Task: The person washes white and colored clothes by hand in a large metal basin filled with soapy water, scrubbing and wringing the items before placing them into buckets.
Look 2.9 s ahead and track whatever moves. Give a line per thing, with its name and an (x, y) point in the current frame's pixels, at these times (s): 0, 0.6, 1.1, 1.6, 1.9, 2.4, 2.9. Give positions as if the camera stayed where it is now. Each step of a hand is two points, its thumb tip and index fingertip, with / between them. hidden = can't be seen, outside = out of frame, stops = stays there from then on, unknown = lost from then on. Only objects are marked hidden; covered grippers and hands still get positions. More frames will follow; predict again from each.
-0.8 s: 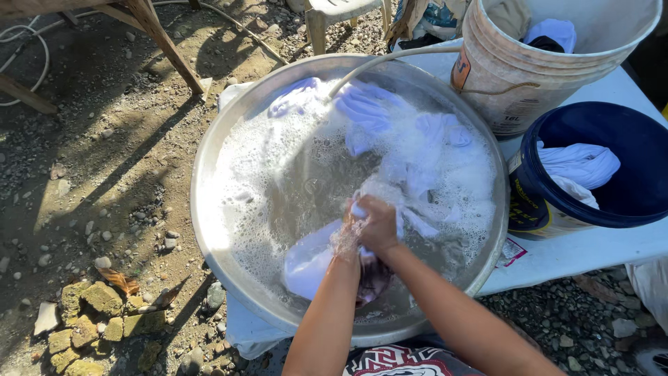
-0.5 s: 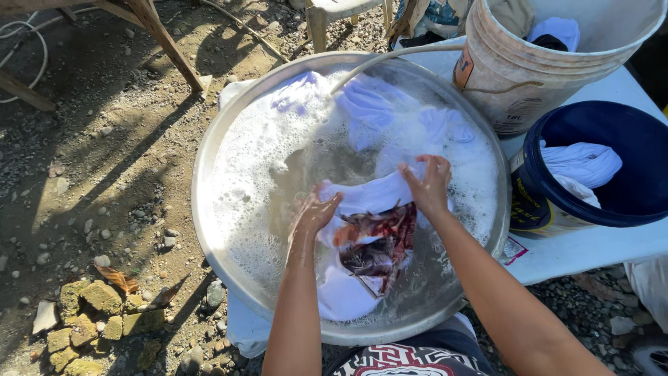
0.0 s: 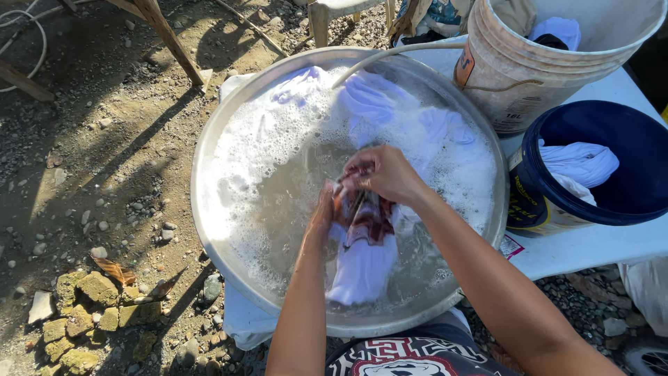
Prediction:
white shirt with dark red print: (364, 222) (333, 170) (370, 182) (355, 212) (358, 217) (358, 229) (348, 242)
left hand: (330, 184)/(332, 179) (311, 163)/(335, 140) (343, 160)/(345, 149) (327, 203)/(321, 194) (350, 220)/(353, 212) (373, 242)/(377, 230) (354, 270)/(340, 268)
right hand: (349, 187)/(349, 172) (312, 208)/(329, 148) (394, 148)/(385, 146) (430, 196)/(432, 185) (433, 228)/(428, 207) (442, 256)/(439, 252) (389, 277)/(404, 269)

